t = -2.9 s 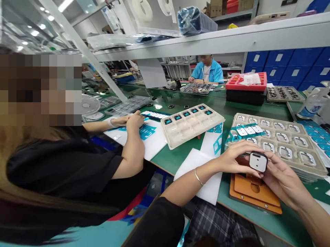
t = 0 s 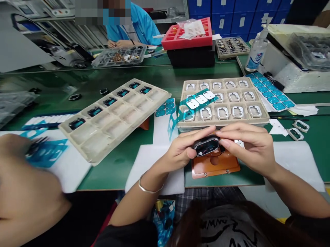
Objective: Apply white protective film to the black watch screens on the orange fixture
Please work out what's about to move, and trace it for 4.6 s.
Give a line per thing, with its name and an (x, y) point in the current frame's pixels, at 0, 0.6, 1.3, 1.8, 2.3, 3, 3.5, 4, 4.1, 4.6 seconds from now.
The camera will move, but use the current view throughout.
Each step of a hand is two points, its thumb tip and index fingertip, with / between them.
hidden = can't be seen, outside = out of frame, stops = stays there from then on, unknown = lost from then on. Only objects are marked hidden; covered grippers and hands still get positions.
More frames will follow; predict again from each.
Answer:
black watch case: (207, 146) (208, 150) (203, 151) (161, 113) hidden hidden hidden hidden hidden hidden
teal backing strip with white films: (191, 104) (191, 104) (191, 104) (191, 104) (191, 104) (191, 104) (191, 104) (187, 117) (186, 119) (184, 128)
watch screen with white film: (193, 104) (193, 104) (193, 104) (193, 104) (193, 104) (193, 104) (193, 104) (194, 110) (193, 112) (188, 119)
watch screen with white film: (201, 99) (201, 99) (201, 99) (201, 99) (201, 99) (201, 99) (201, 99) (199, 103) (199, 104) (193, 111)
left hand: (191, 159)/(215, 128) (198, 168)/(225, 134) (190, 169)/(221, 135) (144, 107)/(169, 105) unknown
right hand: (222, 142)/(213, 136) (217, 147)/(214, 146) (218, 152)/(207, 144) (223, 141)/(216, 136) (224, 142)/(219, 145) (214, 150)/(210, 153) (211, 148)/(210, 154) (213, 137)/(209, 138) (213, 138)/(209, 137) (211, 140)/(206, 139)

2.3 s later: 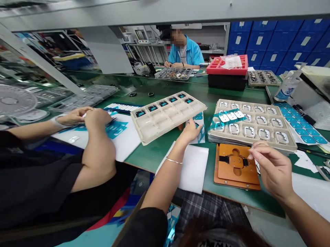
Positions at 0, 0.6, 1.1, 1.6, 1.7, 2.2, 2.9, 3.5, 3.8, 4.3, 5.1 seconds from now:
teal backing strip with white films: (224, 118) (224, 118) (224, 118) (220, 128) (219, 129) (217, 136) (229, 143) (229, 145) (231, 142) (215, 128) (219, 125)
watch screen with white film: (224, 118) (224, 118) (224, 118) (225, 124) (225, 125) (220, 129) (235, 144) (236, 148) (239, 144) (240, 159) (235, 163)
watch screen with white film: (232, 116) (232, 116) (232, 116) (231, 120) (231, 120) (227, 124) (238, 135) (238, 137) (240, 138) (224, 117) (229, 122)
right hand: (253, 153)/(249, 155) (244, 158)/(240, 159) (243, 155)/(239, 161) (243, 148)/(239, 148) (242, 149)/(239, 147) (239, 151)/(235, 149) (230, 158)/(231, 144) (234, 154)/(233, 146) (246, 147)/(241, 144) (239, 152)/(235, 153) (234, 154)/(229, 157)

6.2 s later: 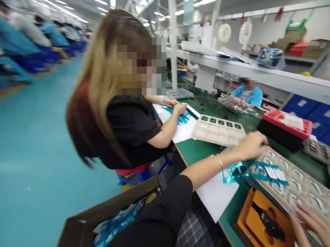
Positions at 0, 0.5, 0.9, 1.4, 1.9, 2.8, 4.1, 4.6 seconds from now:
black watch case: hidden (283, 199) (282, 198) (280, 212) (280, 213) hidden (313, 211) (316, 207)
watch screen with white film: (270, 223) (270, 223) (270, 223) hidden hidden hidden (280, 208) (276, 212)
left hand: (267, 150)/(263, 147) (283, 206)/(274, 197) (280, 204)/(272, 194) (267, 171)/(264, 175) (268, 172)/(264, 178) (262, 160)/(260, 169) (282, 234)/(294, 202) (272, 237)/(294, 203)

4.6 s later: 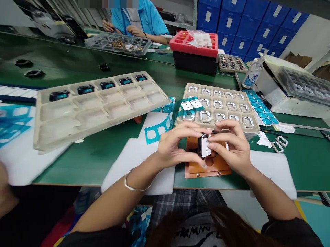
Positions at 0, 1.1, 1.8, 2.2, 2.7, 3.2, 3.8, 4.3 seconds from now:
black watch case: (205, 146) hidden (170, 115) (170, 118) (178, 94) stops
teal backing strip with white films: (180, 110) (180, 110) (180, 110) (180, 110) (180, 110) (180, 110) (188, 94) (192, 101)
watch screen with white film: (206, 146) (238, 150) hidden hidden hidden hidden hidden hidden
watch screen with white film: (187, 106) (187, 106) (187, 106) (187, 106) (187, 106) (187, 106) (194, 91) (214, 96)
left hand: (205, 174)/(207, 135) (173, 138)/(175, 116) (171, 115)/(177, 113) (172, 126)/(170, 122) (173, 117)/(172, 115) (181, 112)/(178, 108) (184, 105)/(182, 100) (174, 109)/(182, 97)
right hand: (210, 143)/(209, 141) (239, 146)/(238, 149) (243, 146)/(234, 150) (242, 146)/(235, 151) (239, 145)/(233, 149) (237, 144)/(227, 145) (237, 144)/(224, 144) (238, 136)/(230, 137)

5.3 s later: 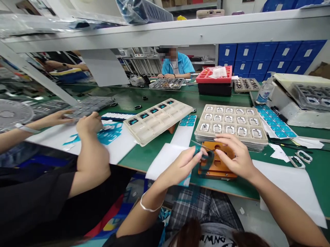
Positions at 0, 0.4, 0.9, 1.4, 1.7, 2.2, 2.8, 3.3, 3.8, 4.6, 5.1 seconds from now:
black watch case: (133, 121) (133, 121) (133, 121) (133, 121) (133, 121) (133, 121) (133, 121) (157, 127) (189, 135) (217, 147) (223, 142)
teal backing strip with white films: (202, 156) (203, 152) (185, 162) (187, 169) (197, 157) (176, 151) (183, 150) stops
watch screen with white film: hidden hidden (196, 156) (198, 162) (206, 154) (217, 152) (217, 156) (219, 154) (222, 153) (218, 154) (216, 155)
left hand: (204, 153)/(208, 157) (209, 154)/(208, 157) (205, 154)/(196, 160) (206, 161)/(193, 165) (204, 162)/(191, 165) (181, 142)/(175, 140) (173, 131)/(175, 131) unknown
right hand: (218, 149)/(213, 142) (212, 159)/(204, 157) (212, 156)/(208, 151) (206, 168)/(203, 156) (211, 156)/(208, 153) (219, 149)/(214, 147) (217, 153)/(216, 156) (224, 148)/(218, 150) (218, 151)/(212, 149) (218, 152)/(215, 142) (225, 148)/(223, 140)

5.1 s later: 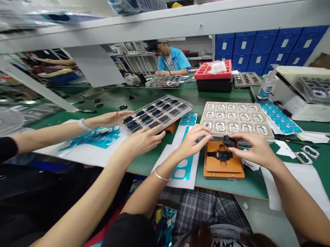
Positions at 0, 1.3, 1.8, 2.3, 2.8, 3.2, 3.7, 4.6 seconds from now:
black watch case: (230, 142) (222, 152) (222, 153) (223, 153) (225, 153) (226, 154) (218, 144) (215, 153)
watch screen with white film: (223, 156) hidden hidden hidden hidden hidden (216, 146) (217, 156)
left hand: (213, 137)/(214, 142) (210, 151)/(210, 155) (210, 152)/(211, 156) (199, 136)/(200, 146) (199, 135)/(200, 145) (205, 140)/(206, 143) (218, 161)/(215, 137) (218, 173)/(219, 147)
right hand: (232, 148)/(229, 139) (225, 159)/(219, 153) (223, 159)/(217, 157) (204, 161)/(204, 136) (209, 152)/(206, 136) (222, 160)/(221, 152) (219, 143)/(217, 143) (215, 153)/(217, 154)

